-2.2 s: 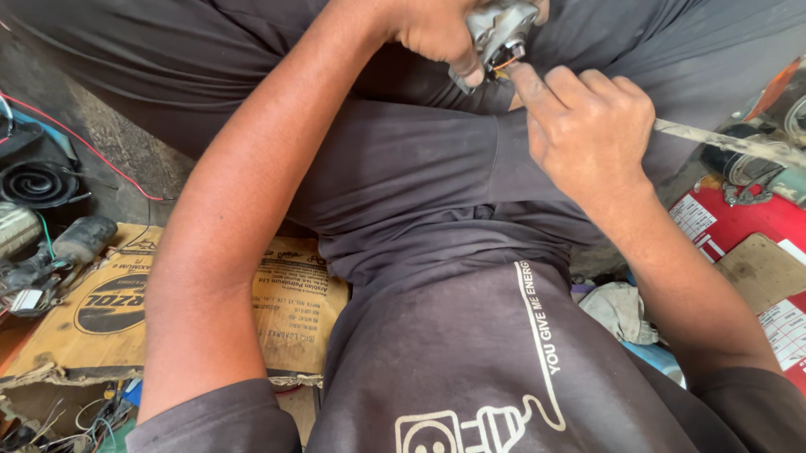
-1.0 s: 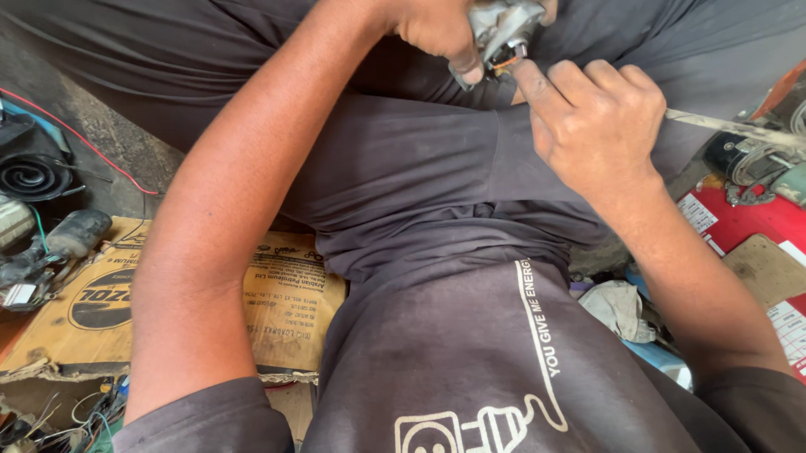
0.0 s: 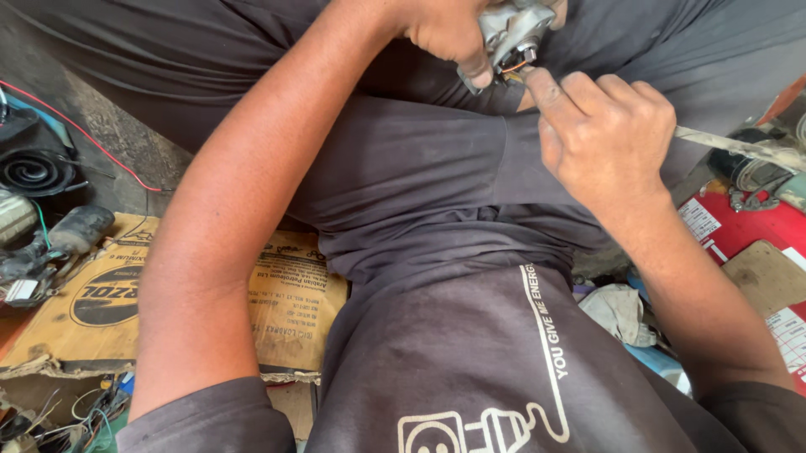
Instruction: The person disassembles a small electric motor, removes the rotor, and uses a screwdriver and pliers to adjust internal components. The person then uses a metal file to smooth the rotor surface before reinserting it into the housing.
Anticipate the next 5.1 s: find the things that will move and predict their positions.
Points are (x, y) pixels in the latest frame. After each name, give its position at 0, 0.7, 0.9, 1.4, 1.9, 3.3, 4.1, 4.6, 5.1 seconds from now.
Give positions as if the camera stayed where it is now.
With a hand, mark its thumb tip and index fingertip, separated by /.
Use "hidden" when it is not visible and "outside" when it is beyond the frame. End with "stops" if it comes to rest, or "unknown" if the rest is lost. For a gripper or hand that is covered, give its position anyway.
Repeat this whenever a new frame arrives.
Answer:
hacksaw blade with yellow tip: (693, 136) (685, 139) (689, 132) (695, 127) (690, 141) (692, 111) (686, 132) (687, 128) (697, 119)
left hand: (481, 83)/(522, 19) (484, 81)/(501, 45) (489, 88)/(516, 49) (490, 82)/(527, 31) (487, 79)/(528, 24) unknown
right hand: (543, 101)/(533, 75) (542, 105)/(531, 74) (546, 103)/(531, 79) (548, 103)/(532, 71) (549, 109)/(534, 78) (551, 96)/(534, 78) (554, 105)/(537, 80) (552, 102)/(533, 77) (572, 100)/(548, 76)

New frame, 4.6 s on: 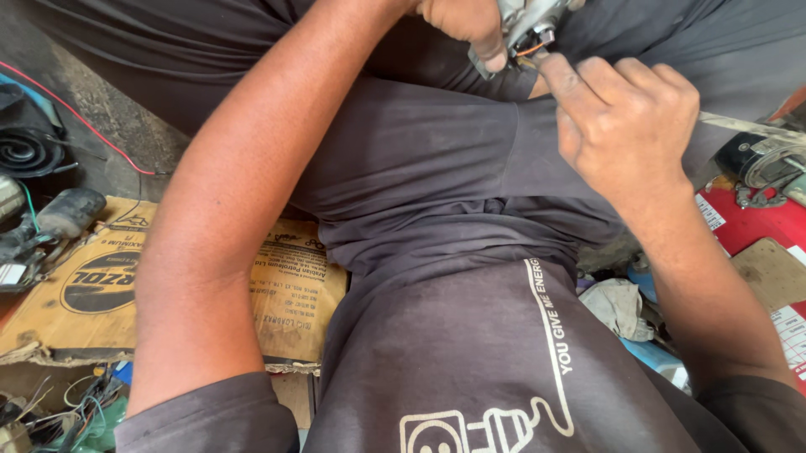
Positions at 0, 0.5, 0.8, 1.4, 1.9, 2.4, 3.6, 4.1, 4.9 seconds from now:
hacksaw blade with yellow tip: (710, 118) (722, 108) (720, 109) (725, 105) (719, 108) (710, 111) (727, 81) (716, 108) (727, 130)
right hand: (568, 88)/(550, 61) (589, 87)/(565, 60) (580, 82)/(558, 57) (578, 84)/(555, 61) (574, 85)/(550, 57) (574, 87)/(554, 60) (594, 84)/(564, 68) (580, 90)/(552, 60) (594, 98)/(571, 64)

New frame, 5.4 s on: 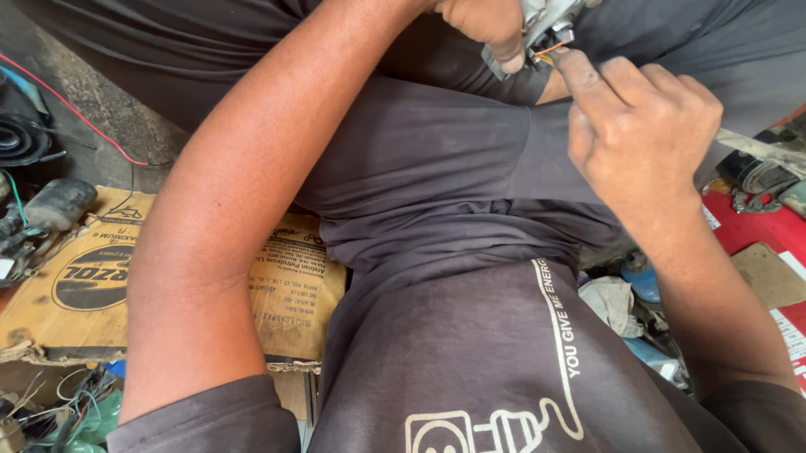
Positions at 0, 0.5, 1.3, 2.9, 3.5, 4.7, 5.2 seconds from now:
hacksaw blade with yellow tip: (728, 138) (718, 138) (725, 135) (755, 94) (752, 110) outside outside
right hand: (580, 100)/(569, 58) (581, 98)/(563, 60) (588, 95)/(565, 62) (613, 89)/(581, 70) (596, 85)/(566, 55) outside outside

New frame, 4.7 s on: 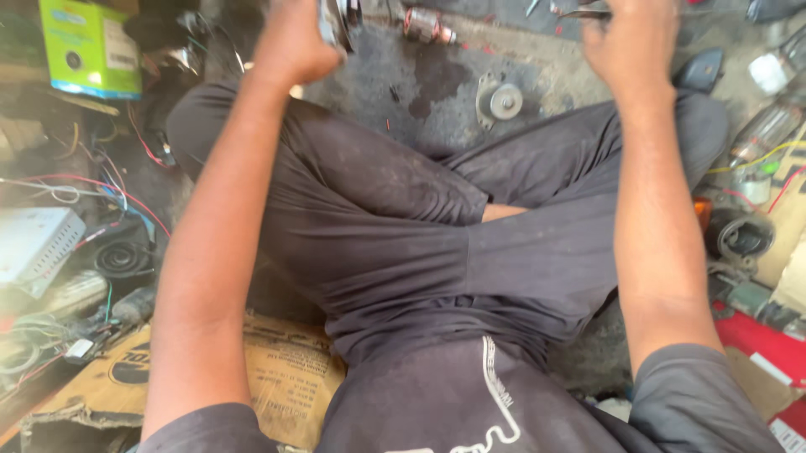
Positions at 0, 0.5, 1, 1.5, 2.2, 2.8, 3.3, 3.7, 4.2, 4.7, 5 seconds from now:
silver metal motor housing: (336, 21) (340, 53) (332, 59) stops
hacksaw blade with yellow tip: (597, 14) outside (588, 89) (553, 22) outside stops
pink-handled pliers: hidden outside outside outside outside (563, 144) (543, 168) (555, 173) (539, 174) outside outside
small carbon brush with copper lead: hidden hidden (520, 80) (493, 70) (510, 96) (521, 102) (523, 109) (563, 99) (507, 128) (500, 105) (508, 111)
small silver bolt: hidden hidden (509, 107) (491, 79) (507, 96) (516, 106) (513, 122) (522, 73) (492, 19) stops
left hand: (347, 53)/outside (361, 79)/outside (519, 113)/(520, 86) (487, 81)/(505, 52) (490, 102)/(501, 90) (502, 111)/(513, 94) (502, 126)/(515, 116) (509, 88)/(519, 79) (505, 107)/(516, 115) (495, 107)/(501, 98) (497, 113)/(489, 96)
right hand: (593, 19)/(601, 4) outside (520, 93)/(526, 87) outside (722, 72)/(730, 40) (574, 146)/(571, 153) (549, 196)/(539, 182) (553, 244)/(544, 212) (544, 211)/(538, 196) (609, 31)/outside (524, 111)/(524, 92)

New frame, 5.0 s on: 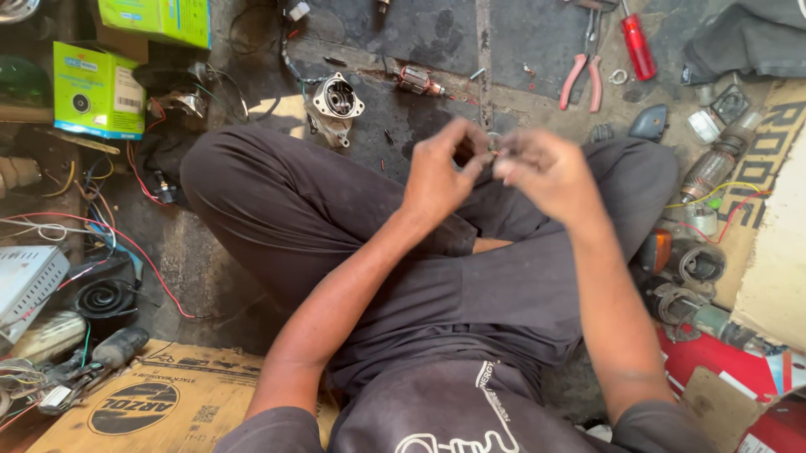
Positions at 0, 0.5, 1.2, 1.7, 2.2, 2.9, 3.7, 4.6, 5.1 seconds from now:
hacksaw blade with yellow tip: (484, 50) (484, 50) (484, 9) outside (546, 251) (621, 212) (521, 282) (545, 277) (502, 289)
small copper-wound rotor: (417, 81) (417, 81) (418, 80) (430, 59) (419, 129) (423, 127) (430, 135) (403, 123) (416, 131)
small carbon brush with copper lead: (495, 154) (517, 171) (455, 37) (455, 37) (455, 37) (455, 37) hidden hidden hidden
left hand: (487, 156)/(480, 141) (494, 162)/(478, 141) (438, 67)/(405, 89) (435, 68)/(438, 35) (408, 80)/(429, 98) (406, 89)/(442, 98) (424, 96)/(442, 100) (378, 82)/(409, 86) (413, 98)/(429, 97)
right hand: (509, 155)/(508, 138) (531, 158)/(519, 156) outside outside (564, 208)/(589, 185) (587, 195)/(545, 177) (455, 177)/(456, 150) (467, 188)/(476, 160) (440, 184)/(452, 156)

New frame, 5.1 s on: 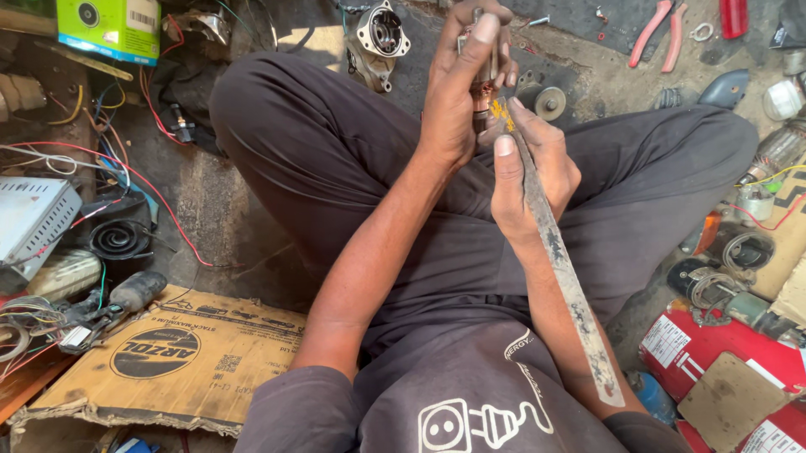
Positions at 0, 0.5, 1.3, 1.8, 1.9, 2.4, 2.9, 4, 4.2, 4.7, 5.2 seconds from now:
hacksaw blade with yellow tip: (559, 258) (552, 252) (603, 248) (561, 261) (559, 262) (522, 269) (579, 267) (539, 263) (516, 266) (526, 267) (623, 258)
small copper-wound rotor: (485, 69) (480, 66) (478, 77) (489, 85) (490, 86) (488, 96) (465, 68) (483, 89) (473, 91) (468, 89) (465, 74)
left hand: (486, 29)/(501, 29) (496, 36)/(498, 29) (463, 22)/(489, 29) (483, 29)/(506, 42) (483, 30)/(505, 47) (466, 41)/(498, 57) (441, 20)/(468, 28) (471, 37)/(496, 53) (460, 40)/(484, 58) (451, 43)/(474, 56) (443, 19)/(472, 36)
right hand: (505, 136)/(520, 104) (503, 133)/(516, 102) (530, 141)/(537, 114) (508, 139)/(520, 113) (508, 139)/(518, 114) (501, 148)/(508, 128) (518, 160)/(522, 137) (507, 141)/(514, 120) (498, 144)/(504, 123) (502, 148)/(508, 127) (544, 150)/(549, 127)

